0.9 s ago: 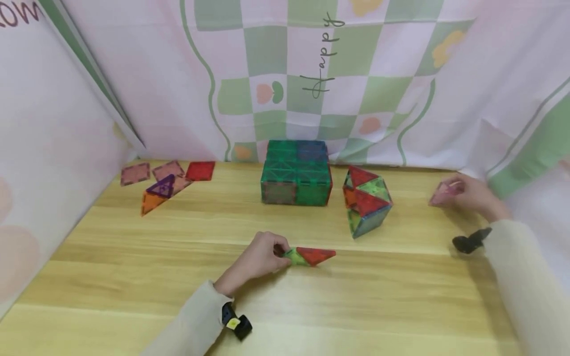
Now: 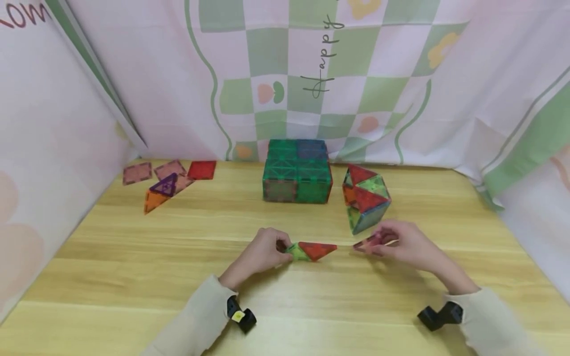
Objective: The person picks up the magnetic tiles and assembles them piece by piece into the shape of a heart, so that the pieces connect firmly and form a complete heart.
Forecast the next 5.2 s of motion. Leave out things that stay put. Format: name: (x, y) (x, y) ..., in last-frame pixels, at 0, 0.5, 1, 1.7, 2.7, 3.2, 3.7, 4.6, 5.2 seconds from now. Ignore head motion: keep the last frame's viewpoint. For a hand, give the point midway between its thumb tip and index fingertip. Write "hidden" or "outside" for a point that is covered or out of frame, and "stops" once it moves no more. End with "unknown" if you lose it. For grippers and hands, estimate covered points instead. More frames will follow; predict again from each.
pink triangle tile: (370, 242) (336, 254) stops
red square tile: (201, 170) (201, 170) (201, 170) (201, 170) (214, 164) (221, 166) (226, 169) (237, 191) (265, 252)
left hand: (305, 256) (306, 256) (301, 254) (236, 163) (224, 165) (232, 167) (236, 172) (254, 188) (284, 247)
right hand: (384, 246) (351, 256) (349, 258) (349, 260) (348, 262) (349, 261) (348, 261) (348, 260) (337, 256)

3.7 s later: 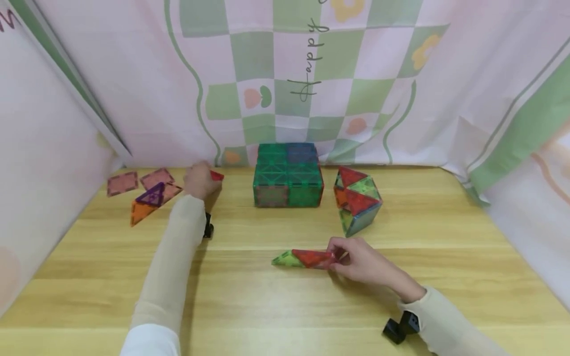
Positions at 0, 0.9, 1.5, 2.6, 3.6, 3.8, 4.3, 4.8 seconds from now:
joined green and red triangle tiles: (302, 258) (302, 257) (302, 258) (288, 232) stops
pink triangle tile: (328, 261) (327, 260) (326, 261) (308, 232) stops
red square tile: (215, 177) (225, 205) (256, 273) (261, 261) (261, 266) stops
joined orange, purple and pink triangle tiles: (152, 198) (152, 198) (152, 198) (152, 198) (155, 193) (155, 192) (167, 199) (216, 213)
left hand: (225, 178) (244, 195) (277, 254) (279, 242) (184, 190) (175, 188) (182, 191) (233, 207)
right hand: (343, 264) (342, 263) (331, 261) (308, 232) (313, 233) stops

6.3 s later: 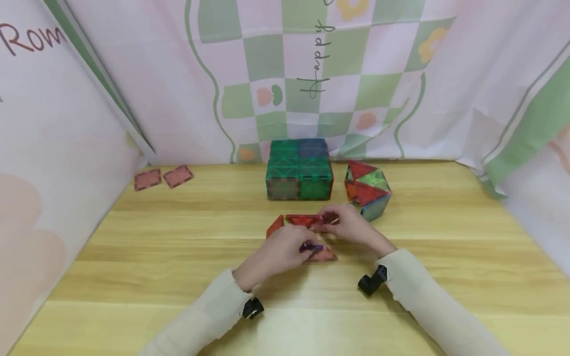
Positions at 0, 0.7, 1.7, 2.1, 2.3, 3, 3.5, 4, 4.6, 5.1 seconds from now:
joined orange, purple and pink triangle tiles: (313, 251) (309, 256) (302, 259) (302, 259) (302, 259) (302, 259) (302, 259) (302, 259) (302, 259) (295, 258)
pink square tile: (178, 176) (178, 176) (182, 174) (184, 173) (189, 176) (198, 184) (210, 193) (257, 202) (302, 231) (298, 234)
left hand: (328, 251) (325, 253) (206, 181) (197, 179) (201, 183) (205, 183) (219, 192) (266, 204) (311, 232) (298, 231)

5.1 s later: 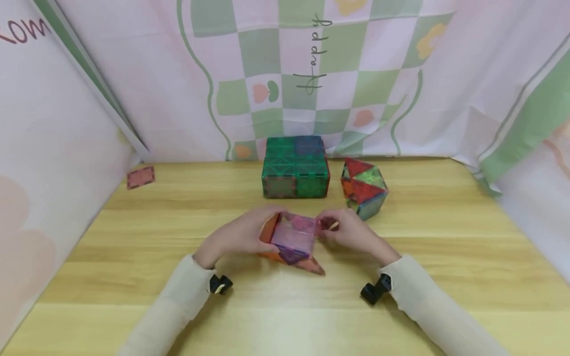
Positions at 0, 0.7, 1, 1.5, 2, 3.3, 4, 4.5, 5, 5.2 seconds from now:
joined green and red triangle tiles: hidden hidden hidden (303, 244) (292, 252) stops
pink triangle tile: hidden (321, 252) (320, 251) (286, 263) (267, 256) stops
red square tile: (268, 230) hidden hidden hidden (312, 231) stops
joined orange, purple and pink triangle tiles: (291, 257) (279, 249) (278, 247) (264, 232) hidden (267, 218) stops
pink square tile: (295, 233) (293, 227) (292, 225) (288, 226) stops
pink square tile: (141, 177) (141, 177) (141, 177) (141, 177) (141, 177) (142, 178) (172, 189) (194, 199) (198, 199) (204, 206)
left hand: (295, 230) (291, 233) (291, 235) (276, 224) (279, 215) (171, 178) (197, 203) (208, 206) (209, 202) (213, 209)
right hand: (329, 230) (326, 232) (314, 206) (324, 228) (314, 229) stops

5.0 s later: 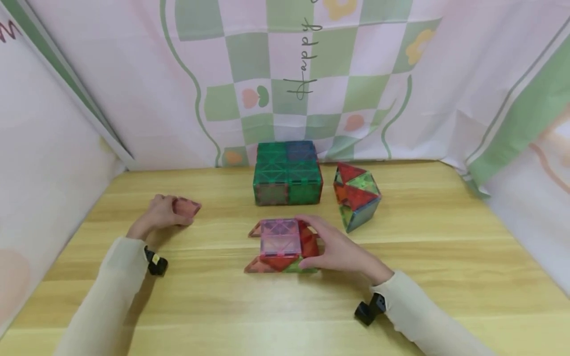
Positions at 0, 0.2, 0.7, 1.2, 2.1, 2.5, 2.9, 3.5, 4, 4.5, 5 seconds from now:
joined green and red triangle tiles: (287, 264) (287, 264) (287, 263) (287, 264) (288, 263) (288, 262) (286, 256) (277, 234) (249, 211) (222, 203) (213, 203)
pink triangle tile: (259, 266) (259, 266) (259, 266) (259, 266) (262, 268) (261, 271) (257, 268) (252, 254) (235, 239) (216, 228) (214, 227)
red square tile: (308, 241) (308, 241) (308, 240) (308, 240) (308, 241) (306, 239) (301, 238) (291, 221) (268, 214) (241, 201) hidden
pink square tile: (281, 237) (280, 237) (280, 236) (280, 237) (281, 237) (277, 236) (270, 232) (249, 227) hidden hidden hidden
pink square tile: (186, 209) (193, 216) (215, 224) (248, 244) (255, 247) (251, 248) (245, 246) (242, 255) (240, 263) (215, 257) (212, 255)
left hand: (198, 212) (202, 219) (229, 223) (262, 239) (281, 240) (278, 241) (272, 237) (259, 228) (242, 227) (219, 222) (217, 229)
right hand: (309, 240) (309, 240) (309, 240) (309, 239) (311, 241) (314, 238) (315, 281) (286, 262) (271, 232) (248, 217) (242, 213)

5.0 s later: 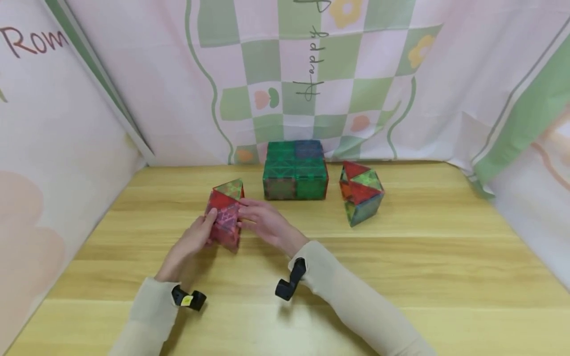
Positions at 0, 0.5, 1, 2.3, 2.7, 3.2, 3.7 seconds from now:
joined green and red triangle tiles: (225, 195) (227, 196) (226, 195) (243, 180) (248, 177) stops
pink triangle tile: (226, 217) (230, 218) (231, 217) (252, 196) (258, 194) (258, 194) (261, 197)
pink square tile: (224, 236) (230, 239) (231, 236) (253, 215) (258, 213) (257, 213) (261, 216)
green and blue magnetic tile box: (295, 170) (295, 170) (295, 169) hidden (296, 183) stops
left hand: (228, 219) (229, 207) (226, 205) (248, 189) (254, 187) (253, 176) (254, 182)
right hand: (252, 205) (276, 183) (291, 177) unknown

